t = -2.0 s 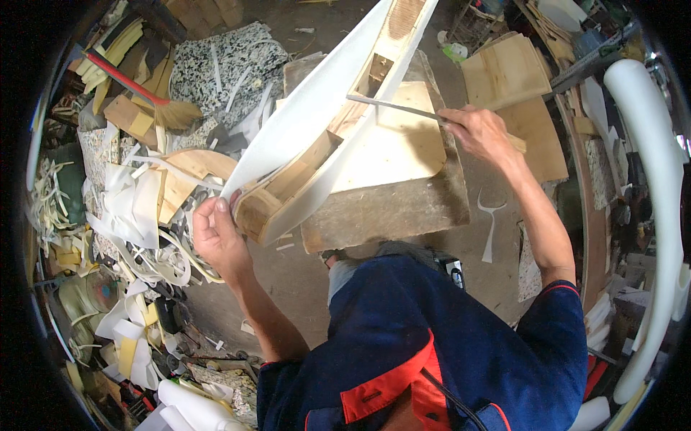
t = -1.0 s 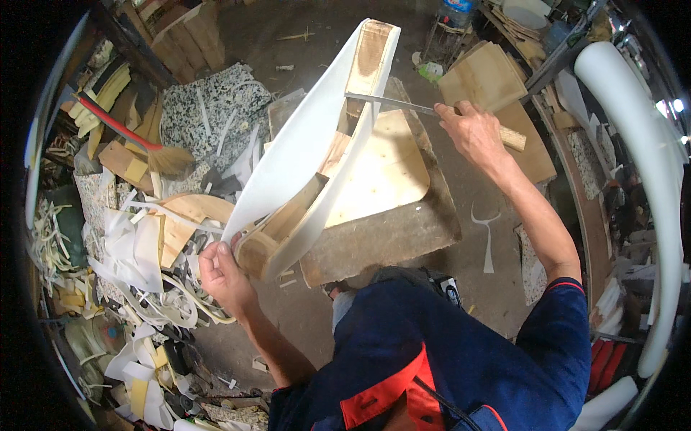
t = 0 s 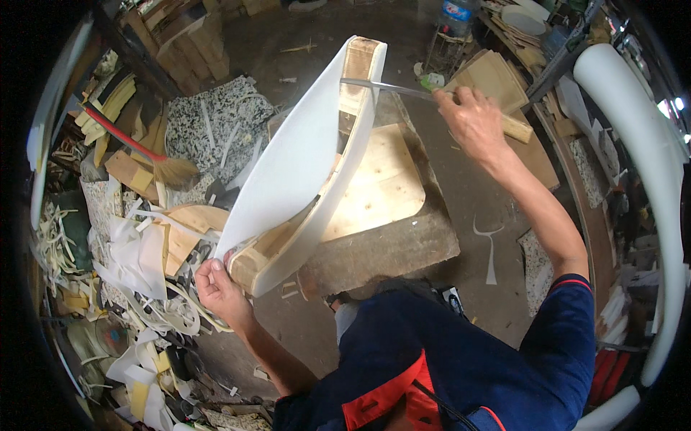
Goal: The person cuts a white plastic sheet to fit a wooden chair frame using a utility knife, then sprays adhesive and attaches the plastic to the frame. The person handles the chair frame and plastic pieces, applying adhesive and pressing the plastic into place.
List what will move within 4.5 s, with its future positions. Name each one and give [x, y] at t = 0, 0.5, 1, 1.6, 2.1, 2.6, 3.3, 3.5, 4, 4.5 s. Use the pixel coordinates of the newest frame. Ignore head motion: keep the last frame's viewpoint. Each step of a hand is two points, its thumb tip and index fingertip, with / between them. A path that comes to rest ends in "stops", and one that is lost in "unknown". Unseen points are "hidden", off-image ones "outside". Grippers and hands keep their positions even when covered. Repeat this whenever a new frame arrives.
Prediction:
long knife with wooden handle: [435, 98] [441, 84] [433, 75] [459, 65] [463, 210] [249, 291] hidden hidden hidden hidden
leaf-shaped white foam offcut: [289, 170] [291, 166] [288, 166] [266, 181] [229, 344] [246, 320] [177, 263] [156, 247] [123, 235] [166, 304]
left hand: [213, 263]/[215, 260] [213, 263]/[215, 260] [213, 265]/[215, 263] [191, 282]/[194, 277] [174, 373]/[175, 369] [192, 333]/[190, 333] [135, 288]/[137, 287] [116, 269]/[118, 268] [114, 257]/[111, 259] [202, 390]/[205, 394]
right hand: [454, 110]/[440, 90] [459, 97]/[446, 76] [455, 88]/[444, 68] [475, 91]/[477, 74] [460, 157]/[452, 157] [204, 246]/[215, 198] [259, 261]/[271, 256] [261, 276]/[273, 277] [248, 337]/[253, 344] [213, 317]/[220, 321]

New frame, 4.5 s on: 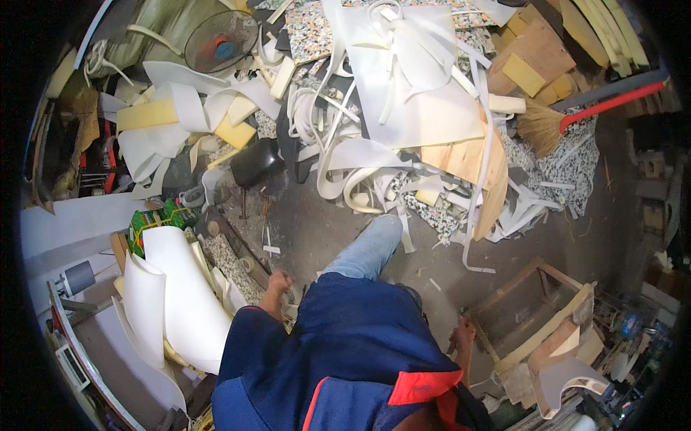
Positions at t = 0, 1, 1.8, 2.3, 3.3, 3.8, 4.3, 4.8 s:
long knife with wooden handle: hidden [359, 315] [347, 170] [325, 309] [198, 349] [253, 390] [281, 399] [293, 420]
long white foam strip: [335, 43] [310, 69] [298, 116] [322, 234] [266, 344] [426, 305] [427, 316] [430, 383]
left hand: [293, 279]/[285, 278] [304, 89]/[302, 84] [291, 171]/[305, 160] [335, 153]/[337, 163] [377, 337]/[375, 343] [452, 361]/[467, 358] [409, 349]/[419, 341] [424, 397]/[431, 398]
right hand: [461, 319]/[458, 325] [335, 329]/[332, 340] [311, 204]/[329, 201] [296, 319]/[316, 319] [186, 331]/[188, 335] [245, 377]/[245, 376] [285, 394]/[280, 393] [303, 416]/[298, 411]

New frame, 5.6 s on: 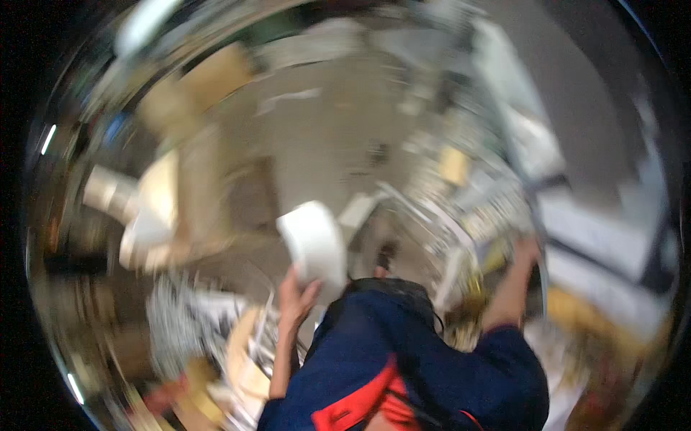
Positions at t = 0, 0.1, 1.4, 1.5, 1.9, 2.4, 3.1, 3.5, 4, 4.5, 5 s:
long knife with wooden handle: hidden hidden [466, 301] [473, 315] [445, 270] [421, 234] [451, 244] [515, 239] hidden hidden hidden
long white foam strip: [315, 248] [326, 228] [324, 209] [315, 233] [337, 269] [350, 300] [372, 262] [313, 244] [301, 220] [344, 171] [487, 97]
left hand: [321, 280]/[312, 261] [318, 270]/[309, 250] [303, 225]/[292, 205] [293, 238]/[280, 223] [319, 306]/[310, 297] [351, 340]/[343, 329] [342, 296]/[339, 290] [302, 255]/[301, 250] [296, 257]/[296, 249] [349, 221]/[351, 209] [310, 252]/[309, 249]
right hand: [542, 231]/[536, 233] [540, 231]/[534, 234] [461, 299]/[465, 302] [467, 311]/[469, 312] [442, 291]/[445, 290] [414, 238]/[428, 233] [448, 249]/[454, 235] [498, 248]/[517, 229] [537, 195]/[546, 186] [392, 225]/[400, 179] [546, 154]/[549, 163]

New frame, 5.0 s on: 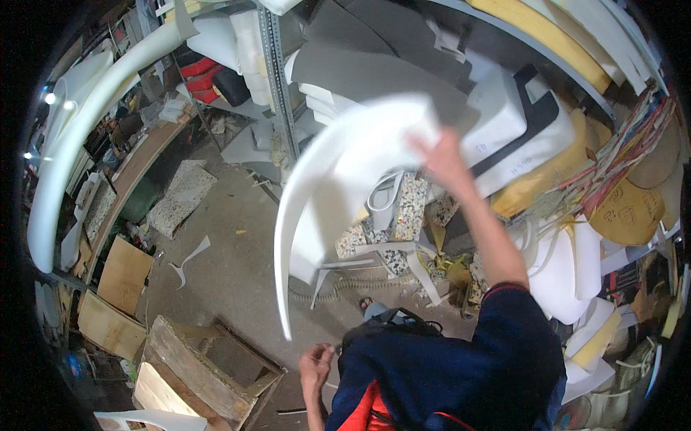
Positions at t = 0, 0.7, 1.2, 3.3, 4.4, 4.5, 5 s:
long white foam strip: [340, 145] [417, 111] [435, 106] [410, 185] stops
left hand: [331, 349]/[327, 349] [347, 333]/[341, 334] [358, 314]/[353, 311] [330, 326]/[326, 327] [319, 377]/[315, 369] [310, 376]/[307, 367] [272, 363]/[267, 355]
right hand: [404, 143]/[409, 146] [540, 88]/[532, 88] [547, 88]/[540, 88] [424, 237]/[425, 239] [342, 341]/[341, 331] [329, 336]/[329, 330] [259, 344]/[285, 347]

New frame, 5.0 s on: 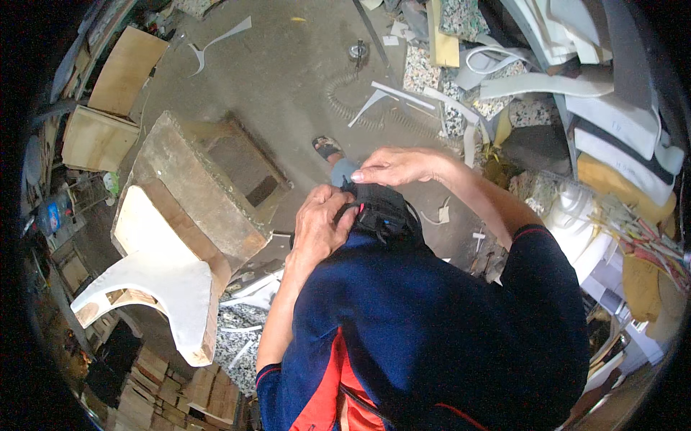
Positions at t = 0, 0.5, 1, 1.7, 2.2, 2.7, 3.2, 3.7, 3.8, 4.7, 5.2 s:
wooden chair frame with white padding: [162, 293] [162, 293] [162, 293] [162, 293] [162, 293] [148, 293] [190, 292] [195, 277] [195, 281] [170, 271] [176, 261]
left hand: [355, 211]/[351, 198] [343, 238]/[343, 233] [348, 266]/[345, 260] [353, 222]/[352, 208] [242, 339]/[232, 342] [203, 324]/[194, 366] [241, 354]/[244, 360] [252, 329]/[254, 332] [252, 328]/[252, 331] [229, 287]/[210, 297] [168, 315]/[144, 295]
right hand: [352, 182]/[379, 191] [359, 259]/[348, 220] [362, 256]/[359, 240] [321, 207]/[314, 176] [247, 251]/[239, 231] [218, 254]/[230, 246] [210, 262]/[228, 249] [181, 276]/[196, 262] [179, 279]/[189, 264] [192, 269]/[162, 253] [213, 259]/[172, 234]

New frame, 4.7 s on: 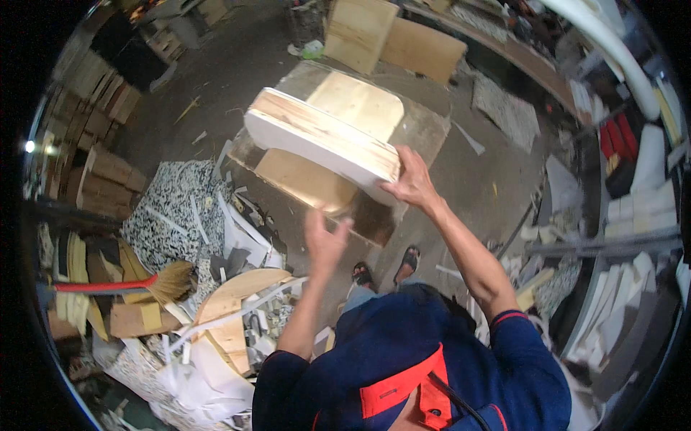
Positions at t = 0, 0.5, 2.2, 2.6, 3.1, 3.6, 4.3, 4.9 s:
wooden chair frame with white padding: [322, 145] [319, 150] [298, 102] [301, 123] [325, 136] [309, 131] [317, 135] [319, 133]
metal adhesive spray gun: [490, 244] [490, 244] [494, 245] [509, 228] [519, 148] [508, 113] [524, 113] [526, 109]
left hand: [348, 223]/[325, 202] [291, 145]/[315, 115] [326, 124]/[294, 86] [322, 163]/[288, 123] [342, 164]/[325, 137] [317, 180]/[295, 132] [343, 192]/[316, 159] [343, 194]/[315, 160]
right hand: [380, 185]/[391, 151] [391, 206]/[419, 166] [489, 251]/[488, 254] [510, 238]/[508, 235] [530, 160]/[530, 157] [529, 121]/[516, 105] [546, 114]/[512, 109] [544, 100]/[523, 112]

